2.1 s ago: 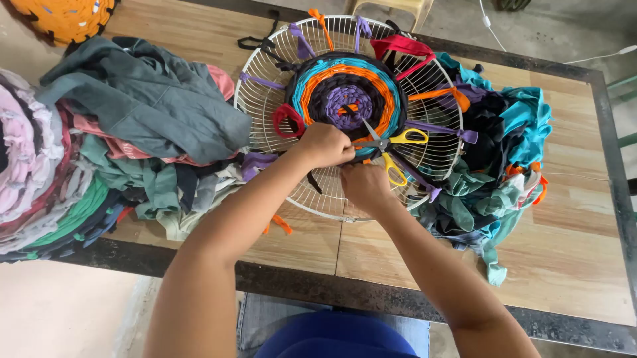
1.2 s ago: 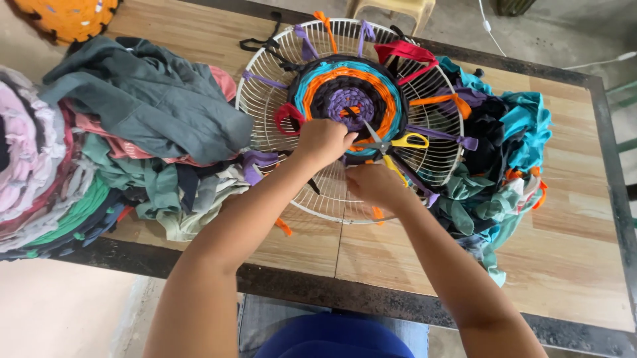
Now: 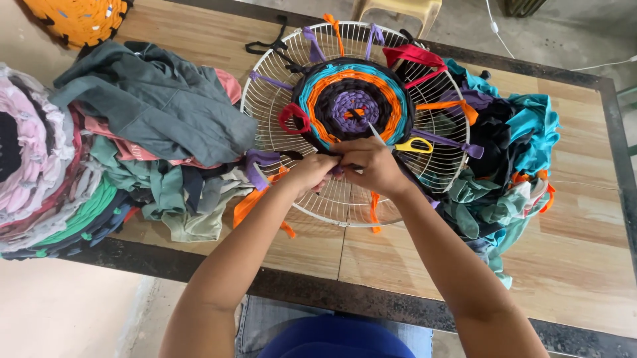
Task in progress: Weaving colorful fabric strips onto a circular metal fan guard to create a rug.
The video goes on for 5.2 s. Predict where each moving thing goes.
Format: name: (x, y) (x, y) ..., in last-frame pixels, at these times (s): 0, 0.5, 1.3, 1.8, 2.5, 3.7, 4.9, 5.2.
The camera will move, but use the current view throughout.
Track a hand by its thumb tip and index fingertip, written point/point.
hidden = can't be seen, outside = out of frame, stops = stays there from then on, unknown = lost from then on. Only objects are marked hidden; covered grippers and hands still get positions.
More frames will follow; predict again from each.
yellow-handled scissors: (404, 146) (404, 146) (404, 146) (404, 146) (404, 146) (404, 146) (387, 161) (388, 161)
orange fabric strip: (374, 204) (374, 204) (374, 204) (374, 204) (374, 204) (370, 188) (368, 176) (368, 174)
purple fabric strip: (337, 168) (341, 157) (346, 154) (344, 154) (348, 148) (338, 146) stops
left hand: (338, 158)/(338, 177) (343, 158)/(340, 150) (340, 154)/(343, 159) (339, 154)/(342, 152) (342, 181)/(343, 176) (375, 178)/(366, 185) (371, 173)/(379, 177) (368, 178)/(378, 172)
right hand: (345, 170)/(344, 164) (349, 160)/(348, 152) (344, 163)/(349, 156) (350, 153)/(352, 148) (359, 120)/(361, 131) (377, 165)/(374, 168) (390, 165)/(392, 156) (394, 180)/(403, 159)

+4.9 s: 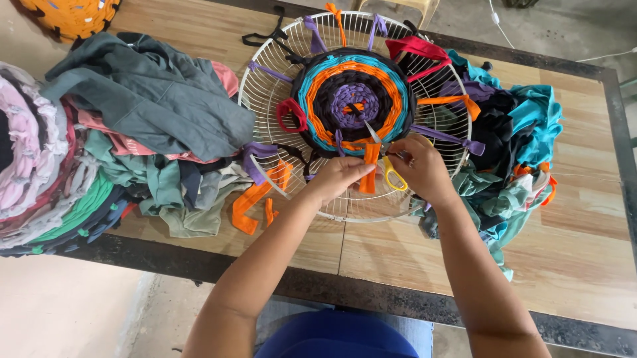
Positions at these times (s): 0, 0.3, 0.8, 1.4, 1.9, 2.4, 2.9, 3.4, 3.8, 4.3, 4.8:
yellow-handled scissors: (389, 152) (389, 153) (395, 137) (400, 169) (401, 172) (398, 171) (399, 169) (401, 168) stops
orange fabric strip: (369, 168) (368, 166) (354, 158) (360, 137) (362, 137) (362, 132) (363, 132) (362, 132) (365, 132) stops
left hand: (371, 166)/(380, 171) (369, 172)/(378, 166) (356, 160)/(366, 153) (360, 129)/(370, 124) (360, 134)/(372, 120) (365, 142)/(369, 118) (368, 145)/(369, 118) (367, 147)/(369, 119) (371, 148)/(372, 118) (374, 149)/(375, 116) (377, 151)/(378, 116)
right hand: (390, 159)/(393, 149) (395, 174)/(404, 153) (390, 165)/(415, 125) (404, 192)/(393, 172) (398, 195)/(387, 180) (398, 191)/(387, 175) stops

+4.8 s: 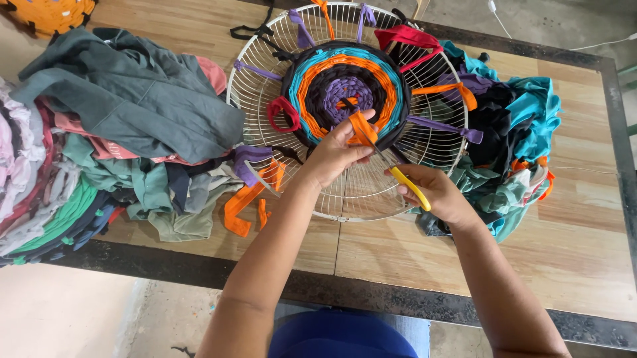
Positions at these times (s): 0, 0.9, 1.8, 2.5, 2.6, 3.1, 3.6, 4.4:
yellow-handled scissors: (396, 173) (401, 176) (403, 176) (401, 179) (402, 179) stops
orange fabric strip: (362, 130) (366, 135) (371, 135) (374, 137) (375, 136) (374, 138) (379, 139) (381, 142)
left hand: (370, 149)/(371, 113) (373, 150)/(375, 121) (379, 152)/(379, 117) (376, 150)/(379, 124) (375, 151)/(380, 124) (375, 147)/(377, 123) (381, 152)/(384, 125) (387, 157)/(385, 122)
right hand: (395, 188)/(384, 173) (400, 191)/(390, 175) (401, 191)/(393, 175) (400, 191)/(387, 179) (400, 192)/(387, 181) (400, 199)/(389, 184) (402, 198)/(392, 183) (403, 196)/(394, 183)

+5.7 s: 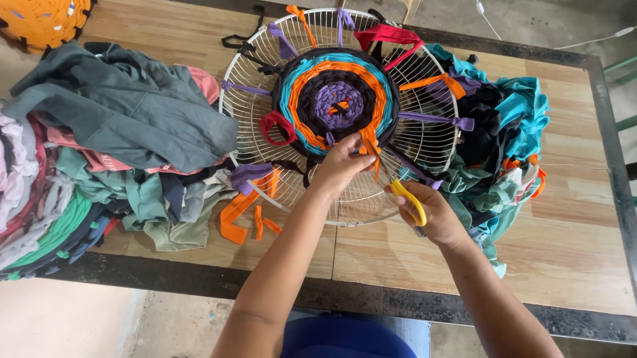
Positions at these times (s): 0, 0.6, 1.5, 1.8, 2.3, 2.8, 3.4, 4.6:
orange fabric strip: (371, 146) (375, 145) (380, 153) (379, 152) (375, 157) (377, 155) (380, 158) (382, 165)
left hand: (373, 157)/(374, 135) (377, 160)/(379, 134) (383, 170)/(383, 139) (383, 169)/(382, 139) (375, 157)/(379, 144) (377, 163)/(378, 141) (380, 166)/(381, 140) (383, 176)/(380, 143)

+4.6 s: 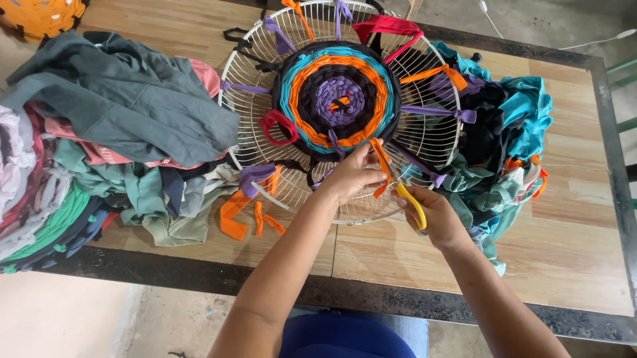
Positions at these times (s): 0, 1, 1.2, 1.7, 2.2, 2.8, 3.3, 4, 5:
yellow-handled scissors: (401, 189) (402, 192) (401, 190) (404, 190) (404, 191) (407, 201) (417, 197) (421, 187) (419, 193)
orange fabric strip: (383, 163) (381, 163) (381, 164) (383, 166) (384, 167) (378, 177) (378, 178) (375, 175) (376, 173)
left hand: (384, 174)/(382, 142) (379, 163)/(382, 146) (382, 167)/(383, 147) (384, 172)/(384, 149) (385, 175)/(382, 148) (370, 152)/(374, 142) (370, 157)/(374, 155) (375, 155)/(376, 150) (364, 160)/(364, 153)
right hand: (400, 198)/(391, 193) (401, 200)/(391, 196) (401, 198)/(390, 196) (404, 198)/(394, 196) (402, 200)/(394, 197) (413, 211)/(408, 197) (421, 208)/(421, 188) (430, 194)/(424, 178) (421, 201)/(415, 193)

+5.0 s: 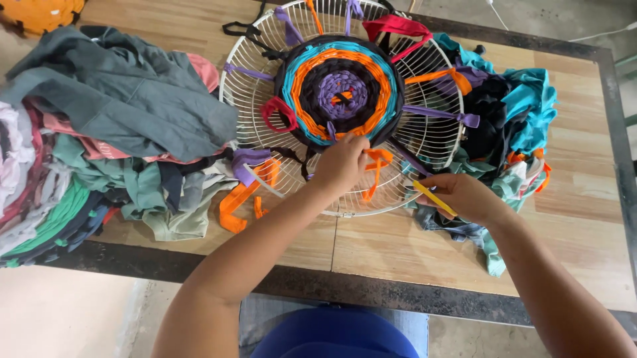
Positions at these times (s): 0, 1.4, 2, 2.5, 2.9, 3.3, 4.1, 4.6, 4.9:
yellow-handled scissors: (420, 187) (426, 169) (424, 168) (422, 167) (419, 167) (417, 166) (415, 163) (438, 172) (417, 108)
orange fabric strip: (376, 167) (376, 167) (377, 168) (378, 167) (377, 168) (379, 169) (382, 169) (375, 150) (370, 156)
left hand: (365, 154)/(364, 147) (392, 152)/(389, 148) (396, 154)/(391, 151) (398, 153)/(394, 149) (398, 154)/(395, 150) (400, 154)/(397, 152) (404, 154)/(402, 150) (392, 123)/(389, 127) (386, 130)/(384, 128)
right hand: (422, 196)/(416, 188) (427, 181)/(420, 176) (425, 181)/(418, 177) (423, 176)/(420, 173) (421, 175)/(417, 173) (420, 172)/(416, 171) (416, 171)/(416, 164) (445, 186)/(439, 162) (422, 125)/(432, 91)

